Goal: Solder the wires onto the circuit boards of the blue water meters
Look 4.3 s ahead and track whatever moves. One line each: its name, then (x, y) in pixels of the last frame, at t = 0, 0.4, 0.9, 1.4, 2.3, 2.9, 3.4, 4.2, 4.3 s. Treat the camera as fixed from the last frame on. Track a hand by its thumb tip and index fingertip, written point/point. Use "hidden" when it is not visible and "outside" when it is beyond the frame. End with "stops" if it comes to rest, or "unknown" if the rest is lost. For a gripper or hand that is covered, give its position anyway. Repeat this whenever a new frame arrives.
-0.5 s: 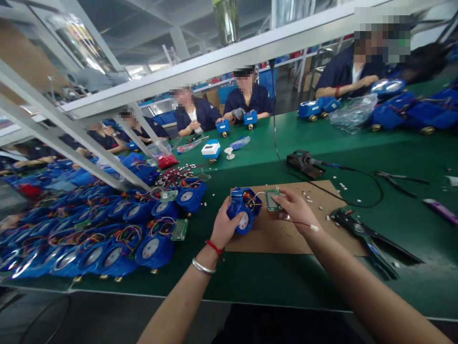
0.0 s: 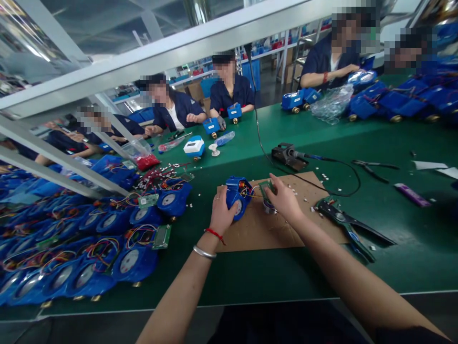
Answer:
green circuit board with display: (266, 189) (266, 192) (265, 193) (265, 197) (260, 199) (263, 200) stops
blue-handled soldering iron: (304, 157) (304, 157) (304, 157) (304, 157) (304, 157) (310, 156) (311, 175) (322, 171) (328, 167)
left hand: (237, 201)/(228, 186) (261, 211)/(266, 202) (262, 211)/(264, 205) (260, 209)/(264, 206) (256, 213)/(259, 212) (255, 212)/(258, 210) (256, 214)/(258, 201) stops
right hand: (267, 188)/(270, 175) (266, 191)/(266, 183) (265, 192)/(265, 186) (264, 194)/(264, 187) (281, 177)/(274, 179) (311, 149)/(307, 151) (313, 172)/(314, 177) (315, 172)/(317, 167) (319, 167)/(320, 165)

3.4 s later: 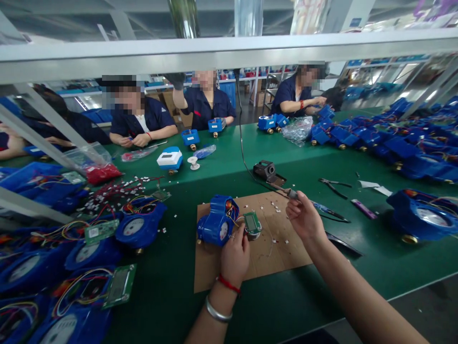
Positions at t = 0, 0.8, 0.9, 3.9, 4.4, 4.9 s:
blue-handled soldering iron: (296, 196) (300, 190) (304, 187) hidden hidden hidden
right hand: (299, 194)/(299, 198) (294, 191)/(295, 186) (297, 186)/(297, 184) unknown

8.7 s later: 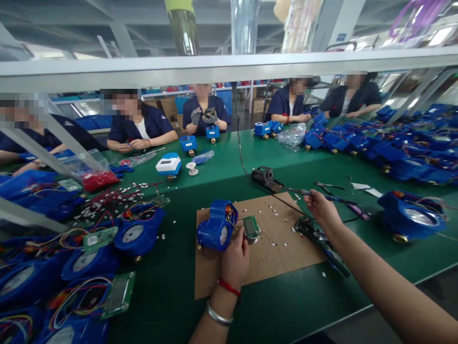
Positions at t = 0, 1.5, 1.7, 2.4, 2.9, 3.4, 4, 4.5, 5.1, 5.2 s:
blue-handled soldering iron: (312, 194) (301, 201) (301, 200) (314, 192) (303, 222) (286, 253) (282, 257) stops
left hand: (246, 241)/(244, 226) (245, 241)/(244, 225) (246, 241)/(244, 226) (246, 241)/(244, 226) (246, 241)/(244, 227) (244, 241)/(247, 241) stops
right hand: (312, 192)/(310, 193) (297, 205)/(296, 200) (296, 203)/(296, 198) (320, 190)/(319, 195) (310, 219)/(308, 223) (283, 259)/(283, 251) (280, 262)/(279, 255) (281, 266)/(278, 260) stops

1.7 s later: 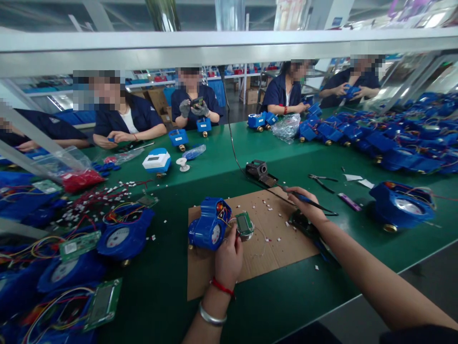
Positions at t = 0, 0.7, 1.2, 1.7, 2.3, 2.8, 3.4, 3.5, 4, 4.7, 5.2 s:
blue-handled soldering iron: (295, 194) (307, 186) (296, 219) (279, 251) (275, 255) (275, 256) (274, 257) (274, 257) (275, 257) (275, 256) (284, 246)
left hand: (239, 239)/(237, 223) (239, 239)/(237, 224) (239, 239)/(237, 225) (237, 239)/(240, 239) (238, 240)/(240, 239) (237, 240)/(239, 239) (237, 239)/(239, 241) (236, 239)/(239, 241) (235, 237)/(237, 239) (235, 237)/(237, 238) (230, 238)/(232, 238)
right hand: (290, 197)/(289, 192) (313, 184)/(313, 190) (303, 216)/(301, 219) (276, 257)/(276, 248) (273, 260)/(272, 253) (275, 264)/(271, 258) (275, 265)/(269, 258) (275, 264)/(269, 258) (276, 265)/(272, 258) (276, 265)/(270, 257) (283, 256)/(282, 245)

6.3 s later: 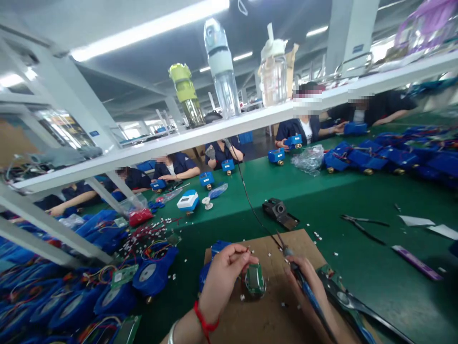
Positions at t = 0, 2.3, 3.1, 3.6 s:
blue-handled soldering iron: (294, 267) (286, 276) (270, 279) (260, 281)
left hand: (251, 252)/(251, 255) outside/(259, 327) (271, 342)/(267, 334) (264, 340)/outside
right hand: (290, 270)/(288, 260) (282, 282)/(279, 266) unknown

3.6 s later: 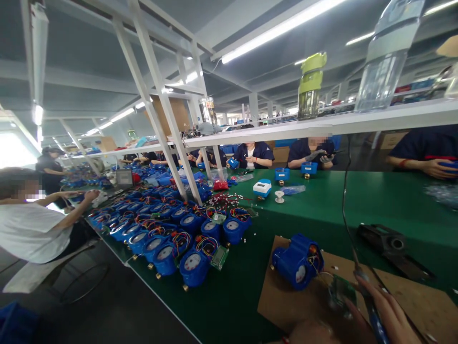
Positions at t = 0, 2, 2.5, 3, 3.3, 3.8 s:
blue-handled soldering iron: (368, 298) hidden hidden hidden (421, 319) (375, 308)
left hand: outside (339, 337)/(352, 331) unknown

